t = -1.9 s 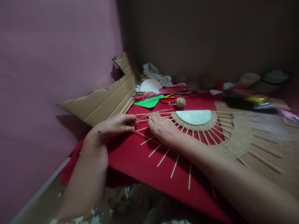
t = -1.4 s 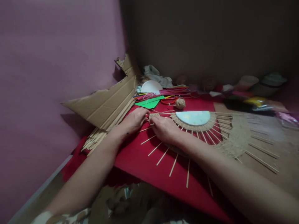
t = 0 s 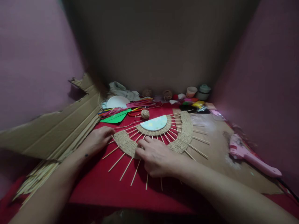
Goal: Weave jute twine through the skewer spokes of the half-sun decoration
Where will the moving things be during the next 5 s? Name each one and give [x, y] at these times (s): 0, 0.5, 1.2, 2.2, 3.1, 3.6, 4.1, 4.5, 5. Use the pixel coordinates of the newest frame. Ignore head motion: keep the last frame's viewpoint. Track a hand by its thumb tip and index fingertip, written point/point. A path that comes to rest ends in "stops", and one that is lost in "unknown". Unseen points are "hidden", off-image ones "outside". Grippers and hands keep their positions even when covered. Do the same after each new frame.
ball of jute twine with loose strand: [145, 114] [145, 115] [144, 114] [137, 119] [138, 119] [134, 121] [136, 121] stops
left hand: [114, 136]/[115, 136] [114, 138]/[116, 138] [115, 139]/[118, 140] [113, 147]/[111, 150] [114, 145]/[112, 147] [102, 150]/[105, 150] [104, 145]/[106, 146] [112, 136]/[112, 137] [113, 136]/[113, 139]
right hand: [146, 162]/[141, 157] [149, 163]/[143, 158] [141, 163]/[138, 153] [124, 149]/[123, 152] [118, 146]/[118, 145] [120, 142]/[120, 142] [118, 142]/[119, 143] [120, 142]/[117, 142] [116, 144]/[115, 144]

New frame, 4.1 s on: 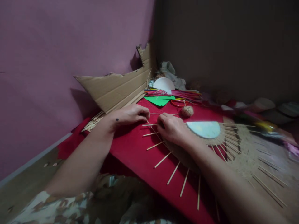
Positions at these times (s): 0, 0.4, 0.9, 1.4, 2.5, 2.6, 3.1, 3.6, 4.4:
half-sun skewer and jute decoration: [206, 143] [206, 144] [205, 143] [207, 142] [200, 139] [199, 138] [197, 139] [200, 141] [204, 142]
ball of jute twine with loose strand: [187, 112] [188, 112] [189, 111] [191, 112] [200, 116] [204, 117] [204, 112] [194, 108] [193, 109]
left hand: [148, 120]/[147, 122] [154, 115]/[152, 116] [161, 117]/[158, 119] [156, 127]/[152, 127] unknown
right hand: [159, 124]/[159, 125] [160, 124]/[157, 123] [156, 124]/[154, 124] [160, 123]/[161, 124] [176, 147]/[173, 145] [180, 146]/[177, 144] [245, 114]/[236, 108] [230, 121]/[238, 115] [177, 131]/[173, 130]

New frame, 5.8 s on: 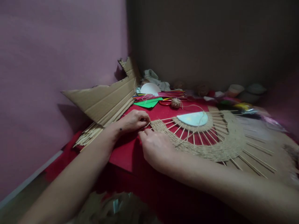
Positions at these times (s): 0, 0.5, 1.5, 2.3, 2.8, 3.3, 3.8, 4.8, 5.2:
ball of jute twine with loose strand: [176, 103] [175, 103] [176, 103] [176, 104] [177, 105] [176, 105] [177, 105] [184, 104] [185, 104]
left hand: [146, 123]/[149, 126] [146, 124]/[149, 127] [149, 123]/[150, 124] [156, 132]/[155, 126] [160, 142]/[156, 143] [159, 142]/[155, 143] [160, 143]/[156, 142] [156, 127]/[154, 124] [160, 128]/[158, 126]
right hand: [145, 140]/[140, 140] [136, 148]/[138, 149] [165, 146]/[161, 149] [166, 150]/[162, 150] [163, 152]/[163, 157] [154, 168]/[155, 174] [181, 152]/[178, 154] [203, 162]/[197, 166] [204, 165]/[195, 164]

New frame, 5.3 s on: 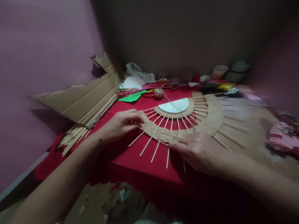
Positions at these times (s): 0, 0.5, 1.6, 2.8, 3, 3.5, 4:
left hand: [142, 124]/[143, 124] [155, 137]/[154, 138] [151, 136]/[152, 139] [152, 136]/[153, 138] [152, 136]/[153, 139] [153, 136]/[154, 139] [153, 132]/[153, 133]
right hand: [178, 149]/[172, 149] [176, 150]/[174, 153] [153, 167]/[155, 168] [154, 176]/[158, 175] [161, 170]/[165, 169] [182, 146]/[180, 149] [187, 145]/[184, 150]

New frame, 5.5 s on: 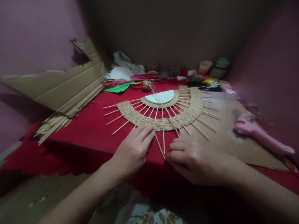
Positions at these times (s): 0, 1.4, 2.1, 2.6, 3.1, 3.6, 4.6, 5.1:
half-sun skewer and jute decoration: [162, 110] [162, 109] [161, 108] [161, 107] [160, 105] [159, 104] stops
ball of jute twine with loose strand: [147, 86] [156, 86] [155, 85] [155, 84] [153, 81] [152, 80] [151, 80] [154, 81]
left hand: [147, 141]/[157, 133] [162, 137]/[164, 135] [159, 131]/[161, 131] [158, 129]/[160, 119] [149, 125]/[155, 118] [145, 115]/[146, 114] [159, 127]/[157, 126] [159, 127]/[161, 124]
right hand: [173, 159]/[176, 167] [176, 161]/[169, 157] [187, 124]/[186, 128] [186, 125]/[185, 129] [178, 127]/[176, 133] [164, 129]/[163, 135] [171, 139]/[169, 143] [170, 152]/[168, 156]

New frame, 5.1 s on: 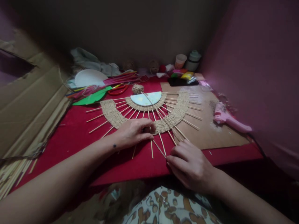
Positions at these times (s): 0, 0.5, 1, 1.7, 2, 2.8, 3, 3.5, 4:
left hand: [154, 137]/[155, 133] [154, 138]/[158, 132] [154, 138]/[158, 132] [153, 137]/[156, 133] [153, 137]/[156, 132] [154, 137]/[157, 132] [156, 136]/[160, 133] [158, 137]/[159, 140] [158, 137]/[158, 140]
right hand: [171, 161]/[169, 164] [173, 156]/[168, 158] [171, 157]/[165, 157] [171, 151]/[168, 159] [170, 149]/[168, 156] [169, 154]/[167, 156] [169, 154]/[168, 158] [170, 154]/[168, 161] [169, 150]/[169, 159]

